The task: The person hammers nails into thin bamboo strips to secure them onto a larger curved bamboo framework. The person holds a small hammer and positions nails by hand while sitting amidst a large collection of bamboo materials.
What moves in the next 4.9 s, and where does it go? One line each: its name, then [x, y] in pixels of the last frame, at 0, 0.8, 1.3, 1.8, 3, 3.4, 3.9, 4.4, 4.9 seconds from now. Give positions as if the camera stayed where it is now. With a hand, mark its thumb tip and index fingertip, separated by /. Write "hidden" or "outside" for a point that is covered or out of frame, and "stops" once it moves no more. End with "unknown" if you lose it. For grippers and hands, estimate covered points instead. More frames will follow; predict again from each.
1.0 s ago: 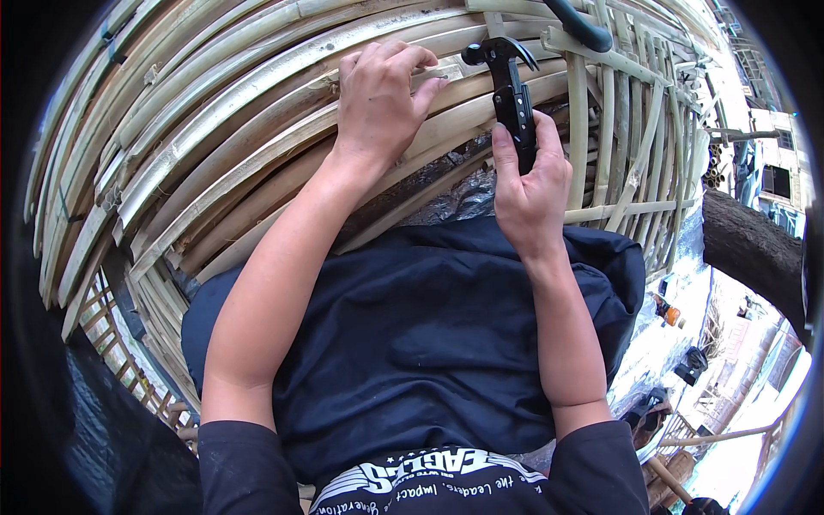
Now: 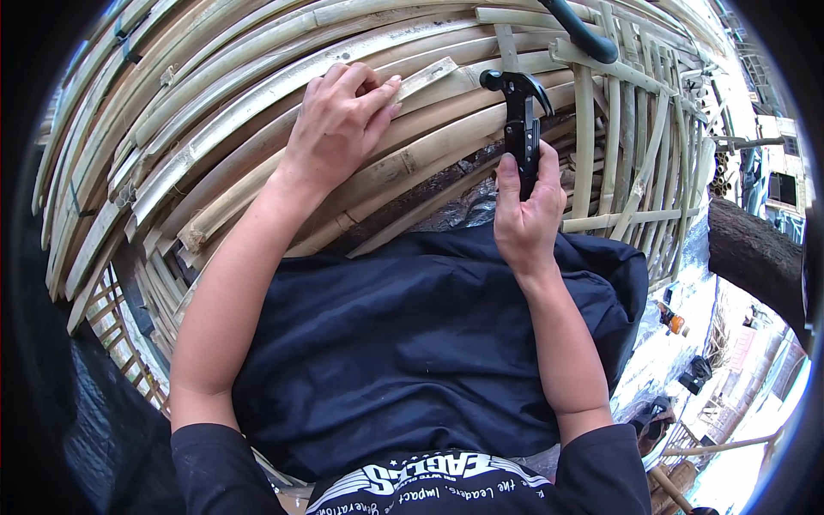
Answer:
black multi-tool claw hammer: [521, 126] [509, 132] [493, 130] [494, 142] [512, 159] [493, 147] [519, 164] [479, 140] [512, 159]
thin pale bamboo strip: [409, 85] [422, 94] stops
right hand: [499, 154]/[512, 142] [487, 163]/[504, 145] [476, 165]/[498, 144] [472, 174]/[494, 154] [463, 176]/[483, 163] [457, 171]/[481, 160] [465, 177]/[483, 165] [463, 169]/[484, 160] [463, 169]/[487, 159]

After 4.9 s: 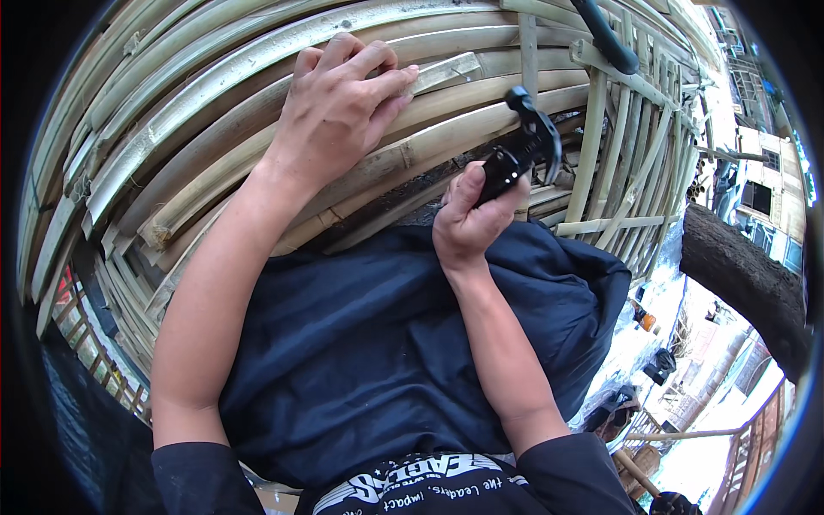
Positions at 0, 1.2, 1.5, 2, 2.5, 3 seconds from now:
black multi-tool claw hammer: [514, 154] [488, 139] [527, 170] [522, 153] [587, 163] [546, 131]
thin pale bamboo strip: [429, 76] [424, 72] [430, 73] [434, 74] [434, 57] [441, 68]
right hand: [460, 160]/[485, 151] [454, 157]/[477, 157] [461, 151]/[482, 157] [473, 159]/[492, 164] [554, 162]/[555, 156] [496, 135]/[515, 138]

